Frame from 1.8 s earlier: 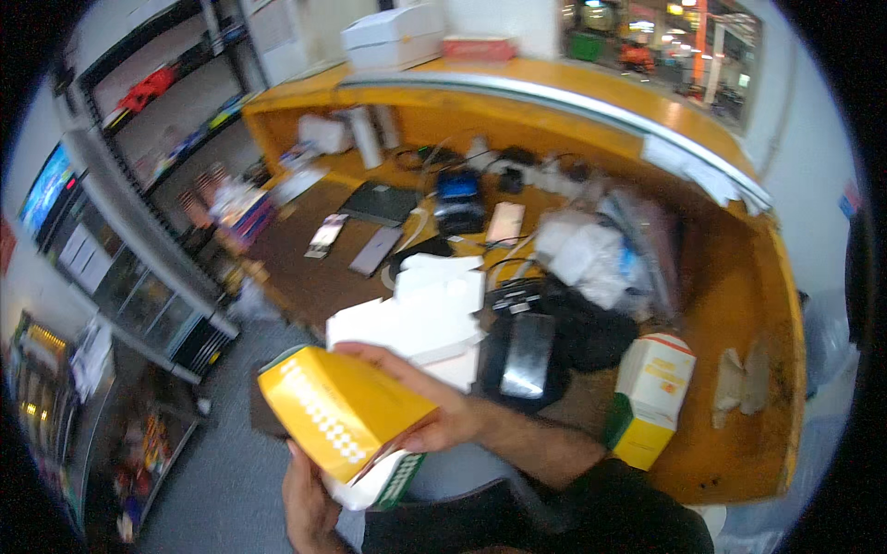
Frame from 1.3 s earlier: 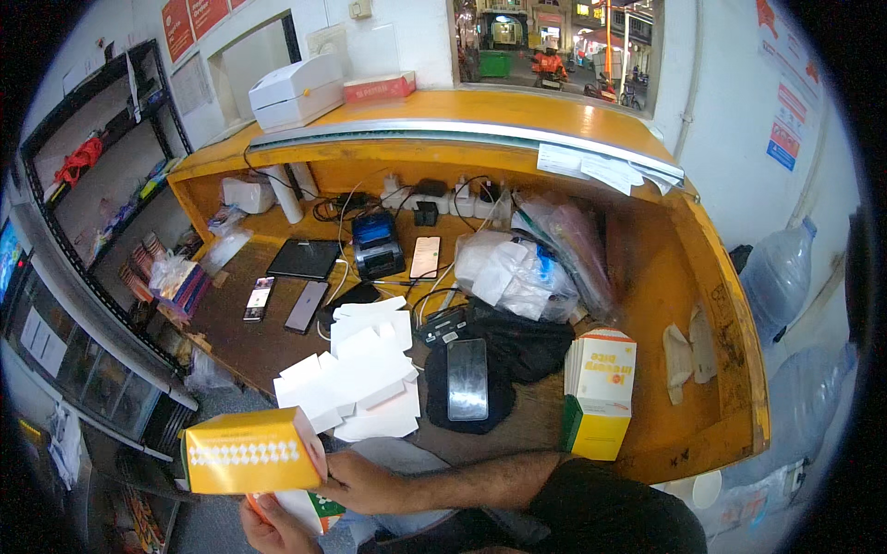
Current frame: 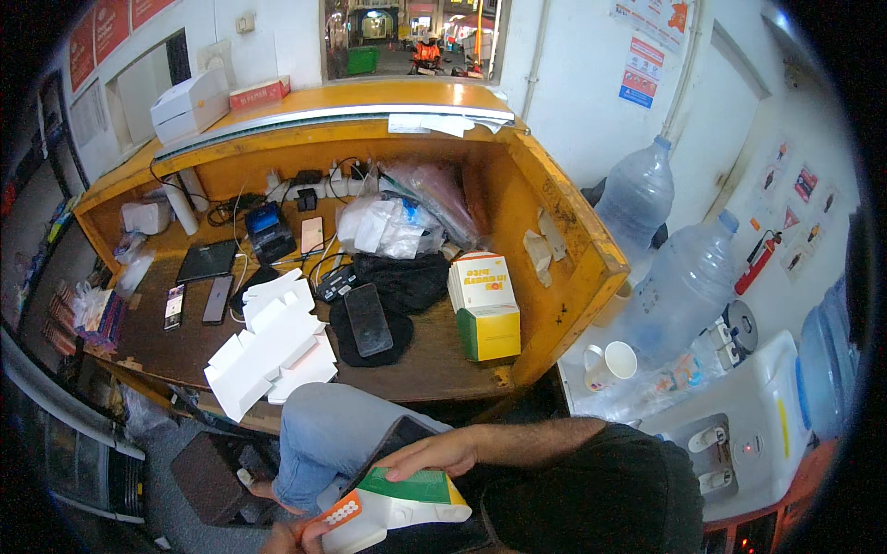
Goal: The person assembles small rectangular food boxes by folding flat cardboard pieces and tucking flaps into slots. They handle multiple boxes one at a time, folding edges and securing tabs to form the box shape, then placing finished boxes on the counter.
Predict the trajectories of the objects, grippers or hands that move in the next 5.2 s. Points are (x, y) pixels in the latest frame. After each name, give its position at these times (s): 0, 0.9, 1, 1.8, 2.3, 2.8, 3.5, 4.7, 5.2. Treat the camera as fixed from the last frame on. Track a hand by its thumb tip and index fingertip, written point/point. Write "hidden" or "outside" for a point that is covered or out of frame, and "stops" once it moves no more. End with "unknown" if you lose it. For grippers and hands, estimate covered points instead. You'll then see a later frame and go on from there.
yellow, green and white food box: (392, 507) (486, 307) (495, 303) (479, 306) stops
clear plastic cup: hidden hidden hidden (477, 258) (477, 258) (477, 258) (480, 238) (688, 256) hidden
left hand: (310, 524)/(309, 533) (294, 489)/(312, 466) (294, 506)/(311, 481) outside outside outside (320, 546)/(289, 511) (333, 477)/(325, 472) (342, 476)/(344, 476)
right hand: (387, 476)/(366, 492) (482, 325)/(494, 300) (471, 315)/(487, 291) (471, 304)/(467, 293) (467, 312)/(459, 280) (465, 296)/(473, 280) (457, 258)/(471, 253) (666, 278)/(682, 280) (616, 317)/(632, 319)

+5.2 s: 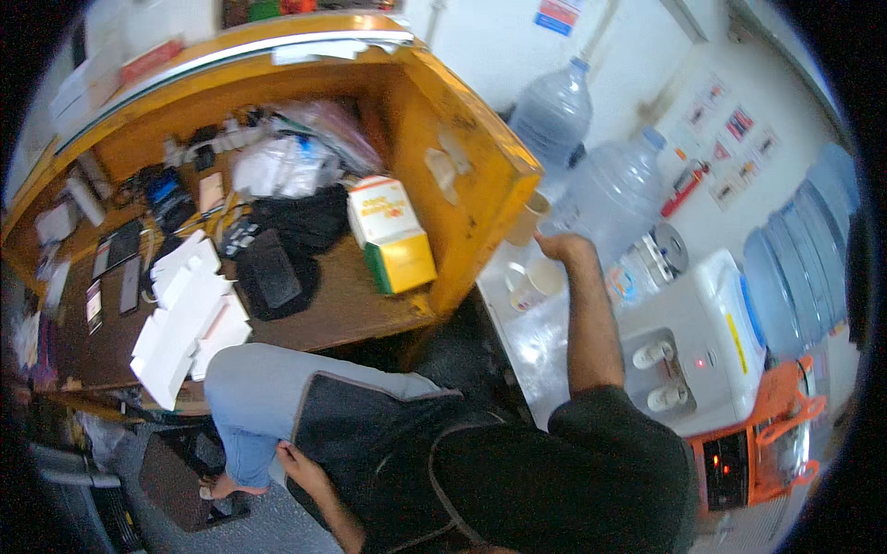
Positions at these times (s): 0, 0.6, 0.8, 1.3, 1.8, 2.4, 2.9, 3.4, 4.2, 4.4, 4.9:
plastic bag of purple food boxes with receipt: hidden hidden hidden (25, 348) (25, 348) (25, 348) (27, 350) (45, 344) (56, 346) stops
plastic bag of purple food boxes with orange top: (35, 345) (35, 345) (35, 345) (35, 345) (35, 345) (35, 345) (46, 335) (64, 317) (82, 316) stops
left hand: (288, 442)/(291, 441) (295, 442)/(298, 439) (302, 435)/(304, 433) (226, 477)/(229, 470) (50, 361)/(44, 372) (40, 360)/(33, 350) (32, 354)/(31, 357) (68, 325)/(58, 338) (71, 356)/(63, 356) (71, 358)/(64, 359) (60, 325)/(47, 339)
right hand: (539, 237)/(556, 239) (557, 145)/(558, 150) (345, 216)/(343, 210) (302, 230)/(299, 234) (317, 240)/(319, 234) (330, 248)/(335, 239) (325, 246)/(334, 237) (319, 248)/(324, 239) (309, 251)/(311, 243) (308, 253)/(309, 245) (303, 255)/(306, 247)

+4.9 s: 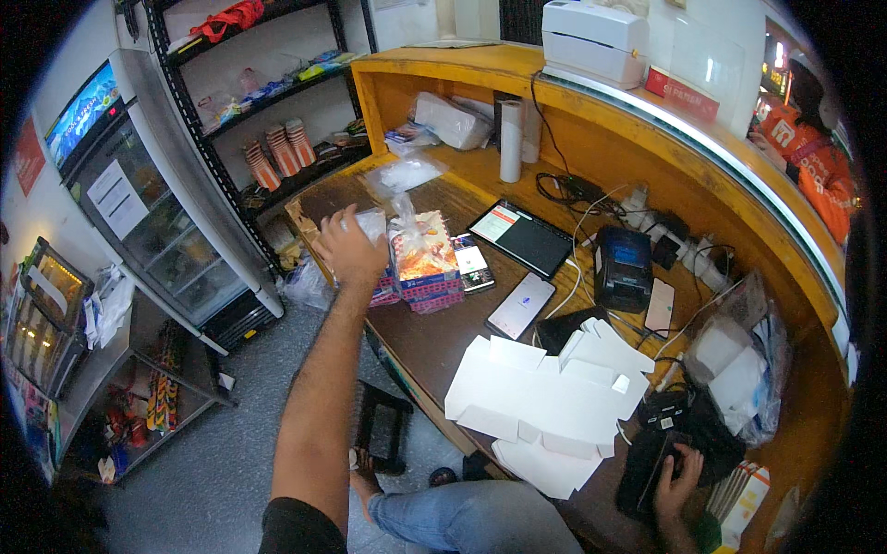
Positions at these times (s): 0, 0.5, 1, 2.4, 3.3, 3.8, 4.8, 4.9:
plastic bag of purple food boxes with receipt: (369, 249) (362, 255) (360, 256) outside outside hidden (852, 261) hidden
left hand: (387, 230)/(353, 217) (429, 269)/(411, 244) (440, 263)/(417, 241) unknown
right hand: (671, 459)/(677, 451) (672, 462)/(678, 452) (679, 458)/(683, 451) (669, 436)/(674, 424) unknown

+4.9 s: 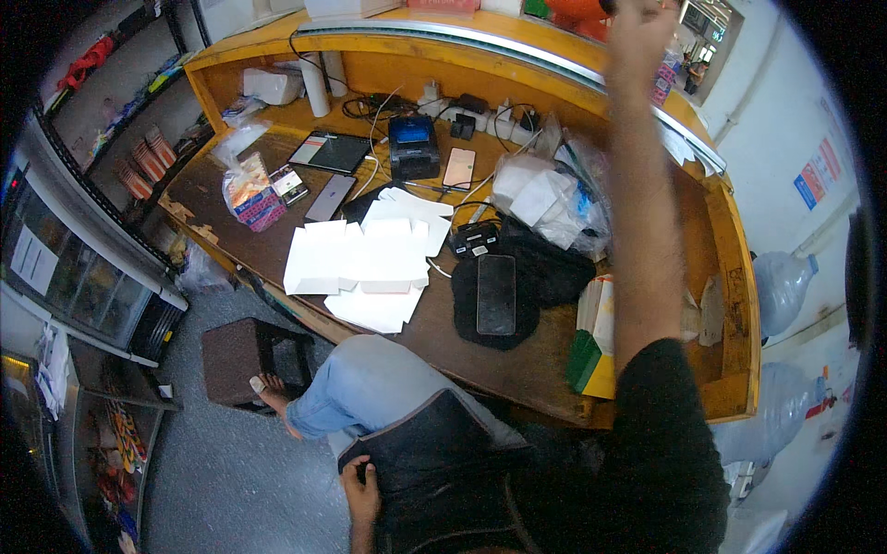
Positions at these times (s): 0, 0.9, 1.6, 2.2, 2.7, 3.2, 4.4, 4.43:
white cardboard box blank with orange and green print: (359, 255) (294, 375) (339, 408) (306, 429) (311, 456) (351, 486) (319, 427) (320, 427)
left hand: (372, 464)/(367, 459) (337, 452)/(309, 443) (368, 432)/(351, 413) (345, 438)/(323, 431) (334, 457)/(322, 443) (370, 477)/(354, 475) (355, 442)/(342, 442) (359, 445)/(346, 445)
right hand: outside (351, 397)/(327, 392) (349, 422)/(330, 376) (355, 443)/(325, 423) (371, 432)/(363, 427) (395, 437)/(390, 434) (369, 410)/(361, 399) (371, 411)/(364, 399)

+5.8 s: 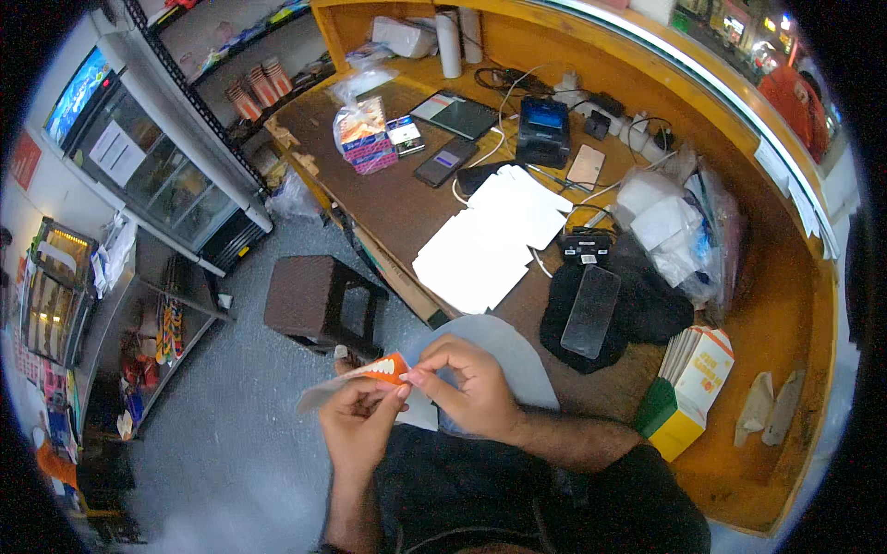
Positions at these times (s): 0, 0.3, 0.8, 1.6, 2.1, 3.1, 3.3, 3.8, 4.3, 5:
white cardboard box blank with orange and green print: (363, 379) (360, 371) (347, 401) (314, 420) (317, 412) (361, 407) (361, 408) (326, 408) (323, 388) (326, 381)
left hand: (397, 394)/(389, 387) (395, 388)/(387, 374) (389, 411)/(385, 395) (358, 431)/(356, 408) (359, 423)/(355, 404) (390, 430)/(398, 423) (390, 429)/(398, 422) (344, 412)/(345, 397) (338, 398)/(334, 390) (360, 404)/(350, 396)
right hand: (413, 380)/(419, 378) (412, 379)/(417, 377) (400, 409)/(403, 401) (360, 439)/(359, 428) (366, 413)/(362, 399) (433, 189)/(450, 152) (428, 184)/(451, 144) (358, 318)/(357, 306) (353, 404)/(351, 390) (373, 406)/(381, 401)

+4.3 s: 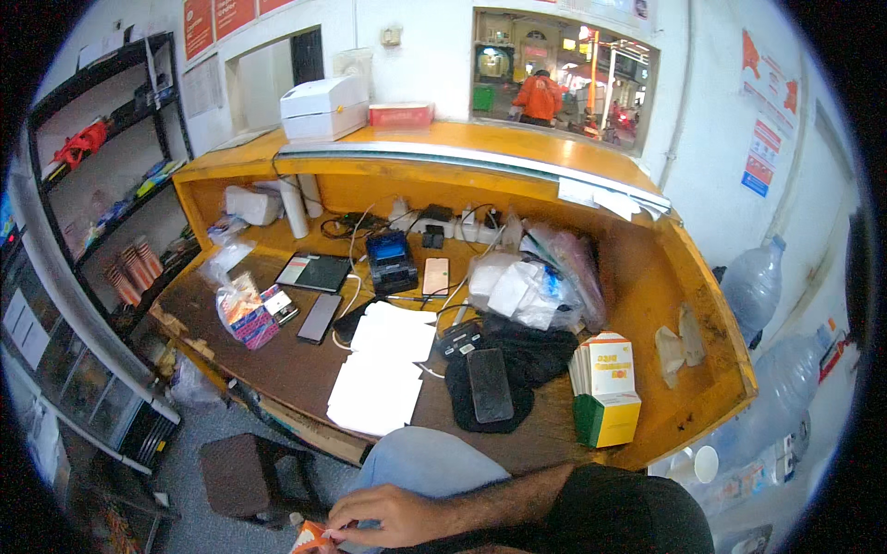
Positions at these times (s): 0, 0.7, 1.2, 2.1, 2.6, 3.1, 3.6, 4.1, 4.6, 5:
white cardboard box blank with orange and green print: (310, 537) (310, 530) (310, 525) (306, 536) (318, 538) (325, 549) (322, 542) (318, 533) (308, 528) (304, 517)
left hand: (327, 542)/(319, 537) (348, 541)/(335, 538) (346, 535)/(333, 529) (340, 547)/(334, 538) (362, 538)/(356, 527) (367, 539)/(356, 530) (357, 538)/(340, 527) (378, 542)/(349, 535) (361, 539)/(349, 528) (348, 537)/(343, 530)
right hand: (344, 538)/(336, 528) (361, 531)/(365, 525) (359, 528)/(362, 520) (369, 550)/(363, 537) (379, 541)/(375, 531) (380, 546)/(380, 528) (379, 543)/(378, 529) (374, 536)/(368, 524) (368, 532)/(356, 517) (365, 528)/(351, 514)

